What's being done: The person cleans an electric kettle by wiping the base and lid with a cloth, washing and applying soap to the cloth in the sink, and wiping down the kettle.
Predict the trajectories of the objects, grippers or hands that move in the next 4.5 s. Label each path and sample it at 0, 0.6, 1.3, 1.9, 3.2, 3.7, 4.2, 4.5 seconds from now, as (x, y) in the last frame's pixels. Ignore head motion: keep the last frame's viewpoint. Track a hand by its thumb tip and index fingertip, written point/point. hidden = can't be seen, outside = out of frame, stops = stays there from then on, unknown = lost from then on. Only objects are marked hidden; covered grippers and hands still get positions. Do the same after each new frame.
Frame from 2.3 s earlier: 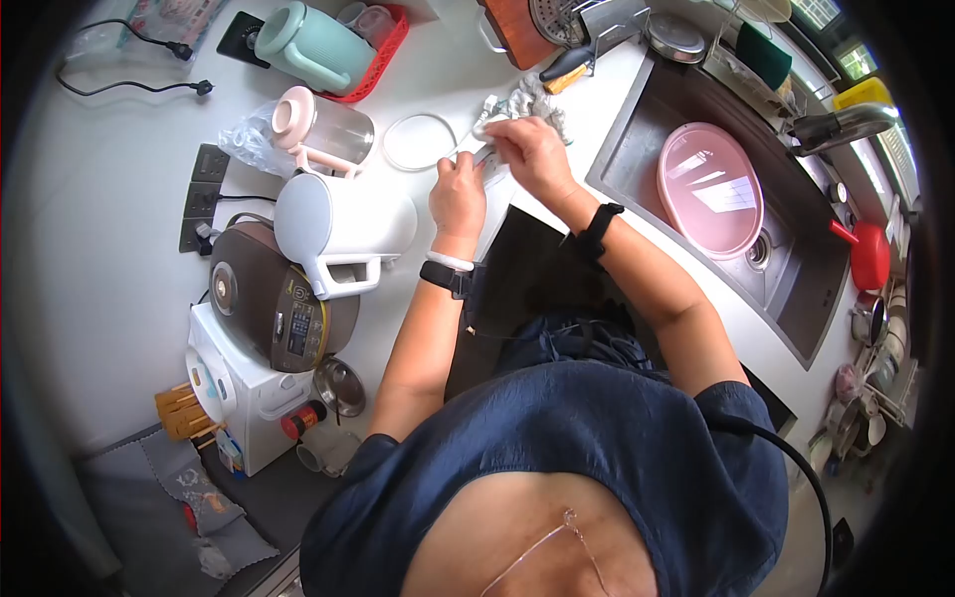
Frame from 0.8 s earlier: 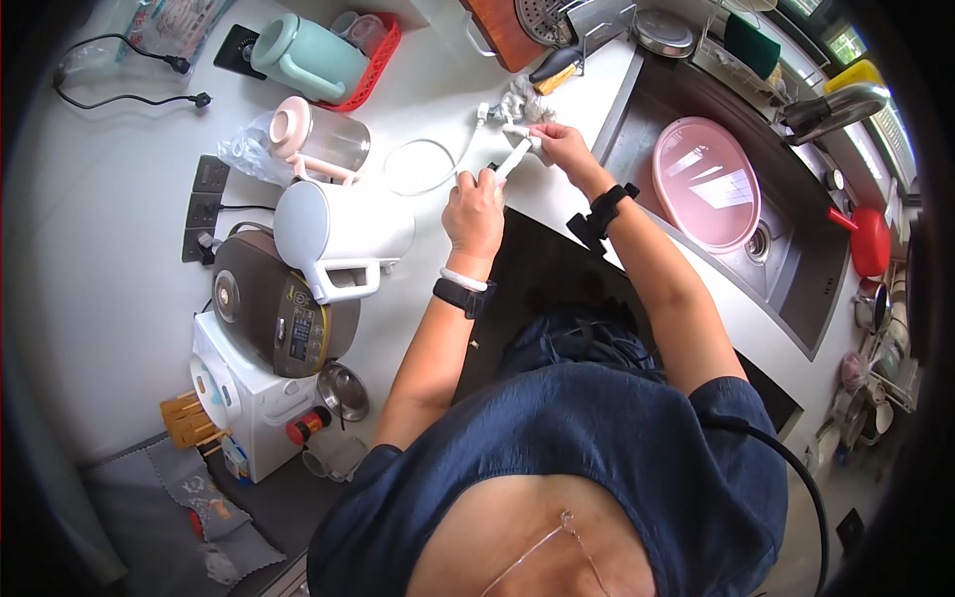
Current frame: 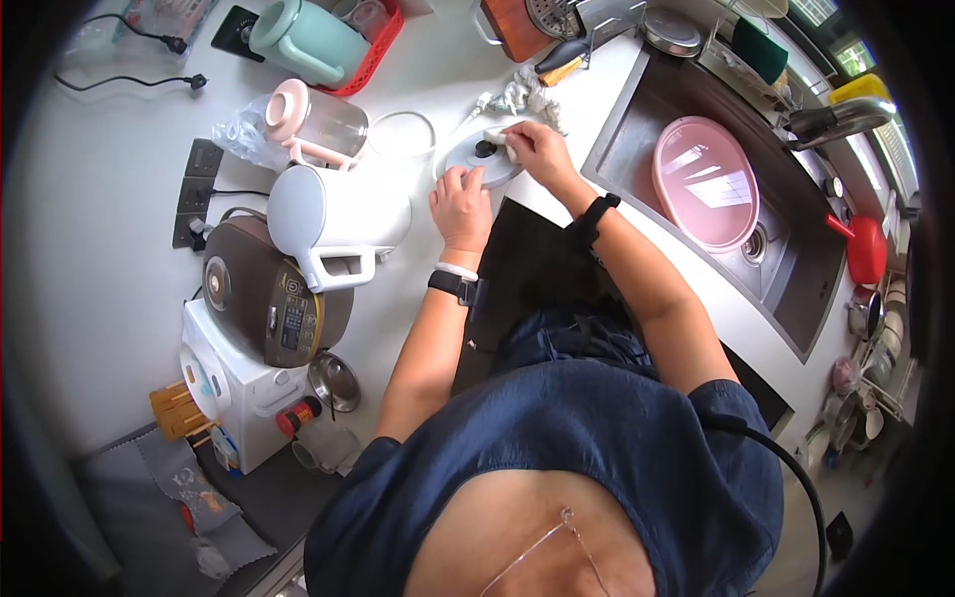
round gray kettle base with white cord: (483, 154) (490, 133) (507, 149) (508, 153) (486, 153) stops
small white cloth: (501, 142) (461, 142) (519, 109) (526, 116) (493, 137) (489, 125) (477, 124) (492, 122)
left hand: (480, 192)/(480, 169) (490, 161)/(485, 164) (497, 166)/(488, 160) (497, 175)/(490, 169) (481, 169)/(481, 152) (488, 160)/(481, 157) (491, 147)/(474, 146) (486, 167)/(466, 132)
right hand: (509, 142)/(507, 137) (487, 155)/(477, 141) (528, 110)/(526, 107) (526, 114)/(526, 115) (496, 131)/(505, 121) (497, 117)/(500, 115) (481, 116)/(484, 113) (501, 113)/(503, 112)

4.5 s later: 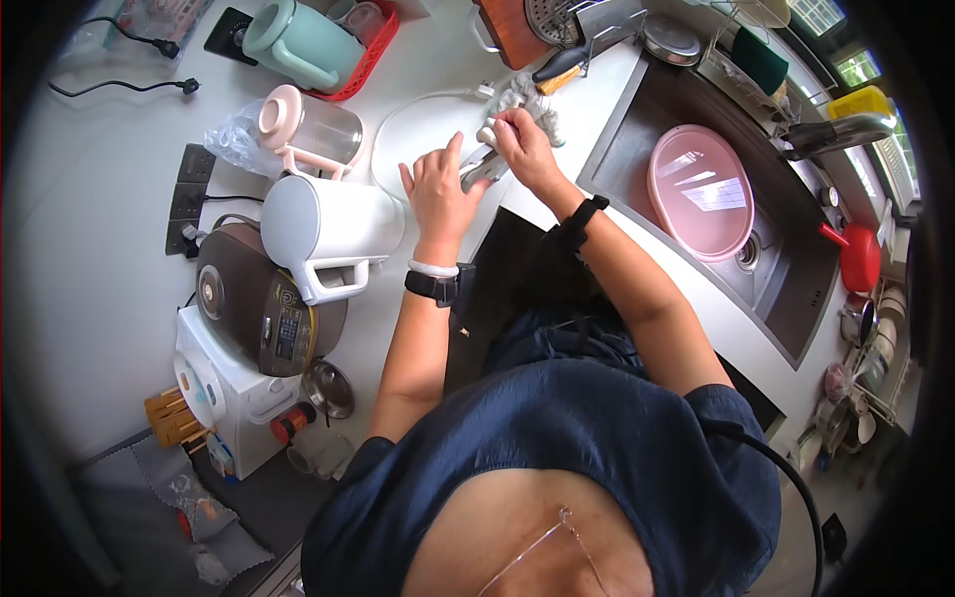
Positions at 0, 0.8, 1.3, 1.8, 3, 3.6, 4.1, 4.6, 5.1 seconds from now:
small white cloth: (488, 133) (511, 133) (492, 150) (517, 141) (508, 159) (493, 187) (480, 216) (537, 189) (668, 198)
left hand: (481, 178)/(462, 143) (473, 190)/(457, 180) (467, 197)/(469, 191) (486, 224)/(480, 201) (503, 226)/(430, 190) (498, 221)/(425, 185) (493, 223)/(429, 178) (495, 204)/(473, 173) (622, 184)/(620, 161)
right hand: (498, 124)/(499, 122) (515, 127)/(513, 127) (499, 145)/(499, 142) (523, 139)/(524, 132) (511, 158)/(504, 151) (508, 196)/(494, 191) (486, 200)/(477, 203) (571, 162)/(533, 174) (702, 180)/(675, 181)

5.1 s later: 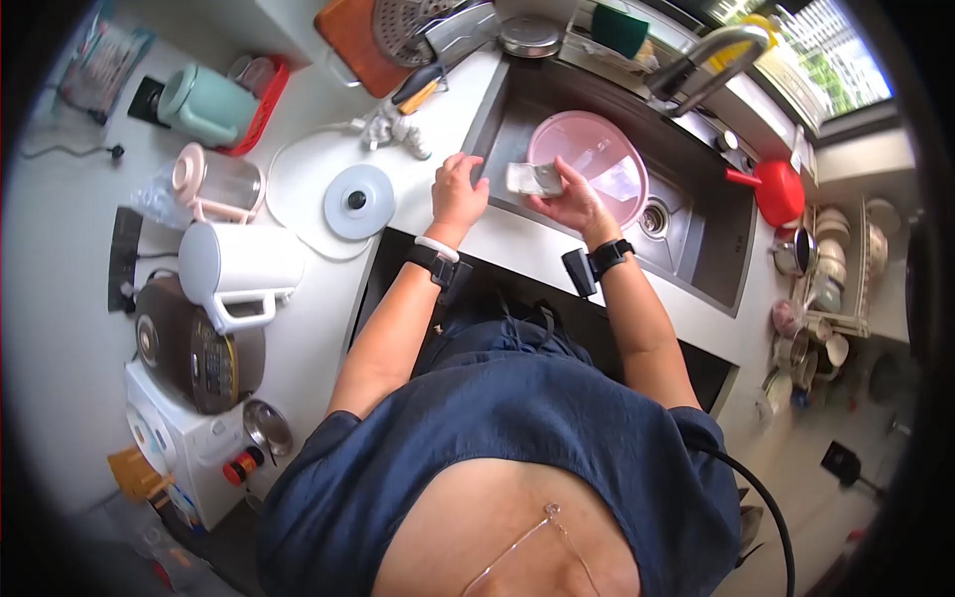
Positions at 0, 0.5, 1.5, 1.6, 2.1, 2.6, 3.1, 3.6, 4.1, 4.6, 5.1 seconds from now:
small white cloth: (534, 179) (617, 168) (586, 193) (581, 196) (592, 197) (593, 183) (588, 190) (595, 192) (593, 187) stops
left hand: (483, 177)/(477, 156) (575, 141)/(568, 130) (589, 184)/(579, 181) (585, 184)/(576, 181) (592, 194)/(584, 196) (588, 169)/(586, 174) (576, 192)/(575, 192) (586, 192)/(586, 197) (594, 195)/(589, 199) (584, 184)/(585, 188) (586, 179)/(586, 181)
right hand: (565, 153)/(539, 162) (624, 152)/(620, 160) (581, 195)/(584, 188) (577, 191)/(579, 189) (586, 201)/(594, 204) (590, 166)/(589, 180) (583, 180)/(587, 193) (586, 189)/(592, 199) (590, 185)/(597, 193) (587, 180)/(589, 190) (589, 179)/(591, 182)

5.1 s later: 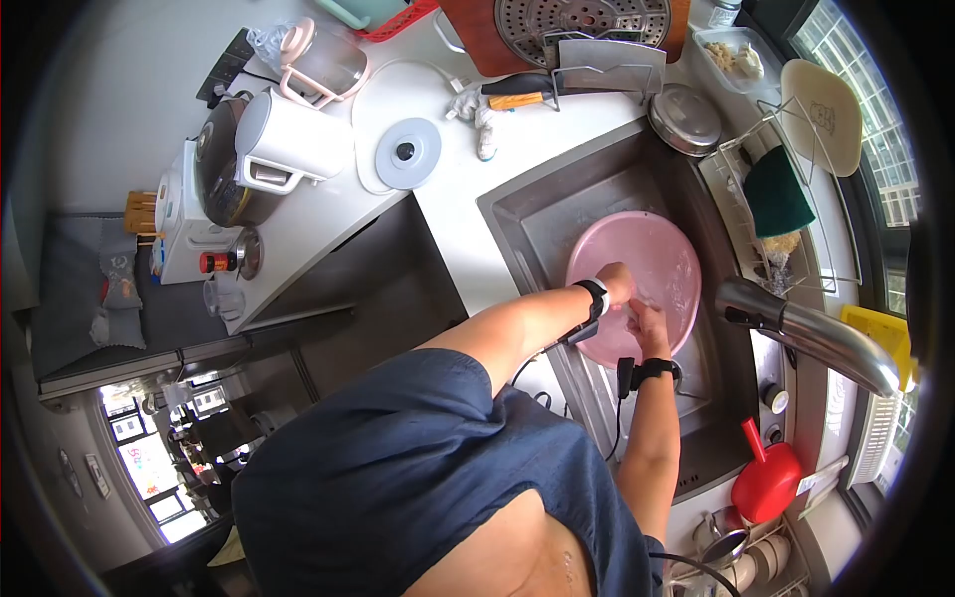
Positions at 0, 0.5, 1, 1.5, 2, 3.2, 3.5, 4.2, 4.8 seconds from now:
small white cloth: (631, 303) (638, 300) (657, 296) (659, 322) (648, 329) (342, 265) (291, 209) (228, 141) (227, 150)
white electric kettle with gray lid: (291, 140) (291, 140) (291, 140) (291, 140) (291, 140) (291, 140) (291, 140) (283, 121) (283, 120)
left hand: (628, 296)/(628, 297) (624, 301)/(625, 298) (652, 296)/(659, 272) (610, 290)/(621, 282) (600, 300)/(612, 290) (334, 239)/(343, 233) (255, 203)/(256, 197) (256, 157)/(238, 146) (254, 159)/(235, 146)
right hand: (631, 299)/(631, 303) (632, 300)/(635, 294) (671, 284)/(661, 281) (688, 296)/(671, 306) (661, 329)/(655, 303) (330, 249)/(340, 250) (277, 190)/(294, 191) (234, 141)/(228, 136) (228, 147)/(223, 139)

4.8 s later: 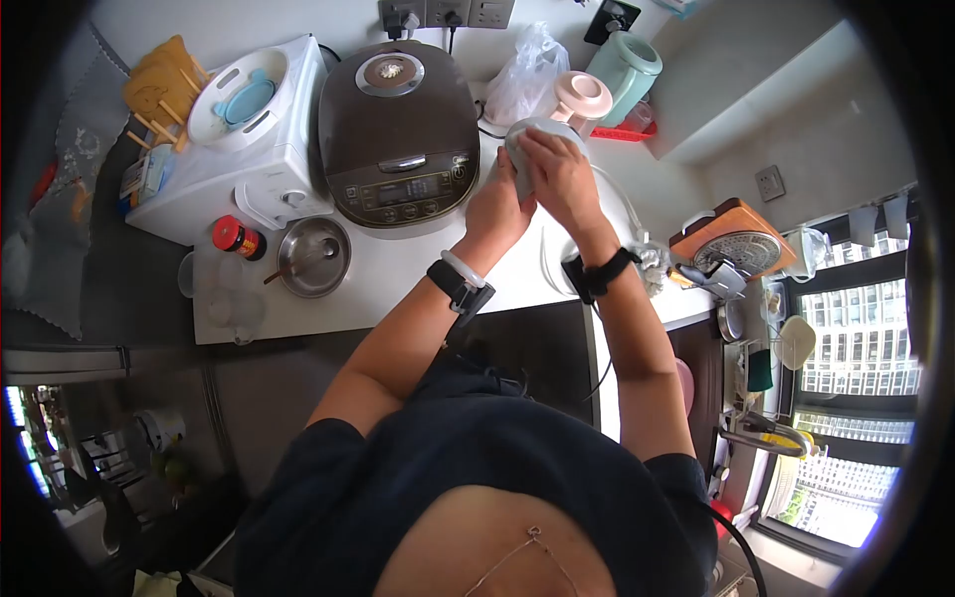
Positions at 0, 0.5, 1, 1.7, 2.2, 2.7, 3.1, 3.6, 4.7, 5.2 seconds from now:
small white cloth: (521, 158) (509, 129) (521, 158) (575, 155) (570, 140) (574, 169) (575, 176) (540, 128) (504, 137) (589, 160)
right hand: (532, 159)/(524, 139) (512, 145)/(503, 125) (531, 157)/(521, 141) (577, 169)/(580, 152) (572, 148)/(569, 143) (574, 182)/(581, 166) (579, 195)/(583, 178) (546, 138)/(545, 124) (522, 146)/(509, 134) (593, 161)/(595, 154)

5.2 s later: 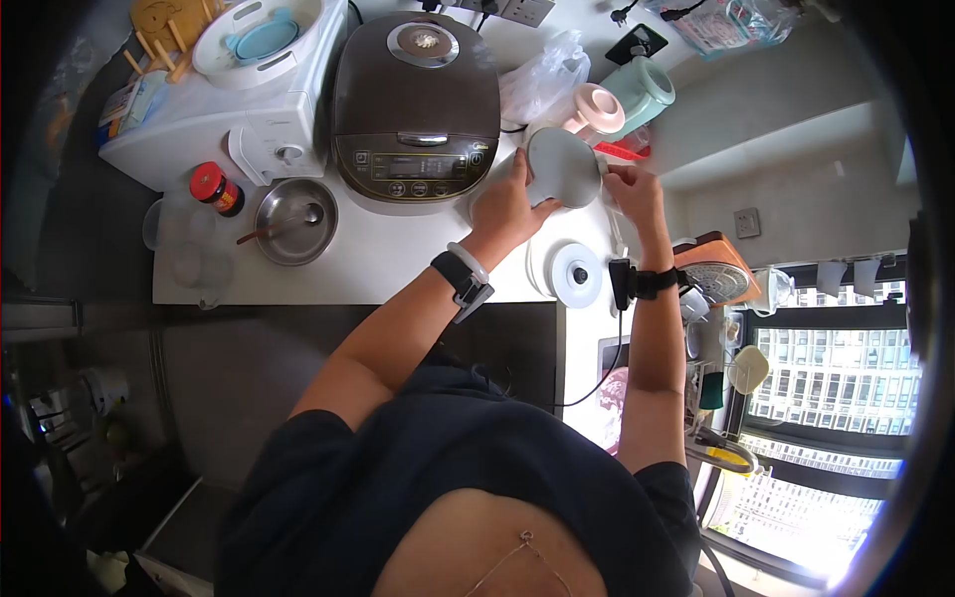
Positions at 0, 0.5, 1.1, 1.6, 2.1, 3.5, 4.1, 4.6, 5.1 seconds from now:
small white cloth: (603, 173) (536, 124) (619, 198) (531, 140) (578, 138) (617, 236) (590, 161) (599, 260) (602, 244)
white electric kettle with gray lid: (554, 170) (545, 173) (556, 172) (542, 179) (552, 172) (564, 173) (566, 177) (558, 181) (562, 188)
left hand: (556, 205)/(518, 149) (555, 206)/(514, 148) (556, 202)/(515, 144) (556, 209)/(513, 156) (558, 207)/(514, 153) (553, 203)/(526, 141) (558, 209)/(541, 145) (551, 209)/(528, 160) (552, 200)/(532, 161)
right hand: (608, 175)/(608, 168) (545, 126)/(542, 123) (629, 193)/(623, 189) (540, 157)/(543, 137) (579, 128)/(585, 127) (624, 219)/(621, 211) (598, 160)/(595, 147) (609, 257)/(605, 247) (611, 240)/(609, 235)

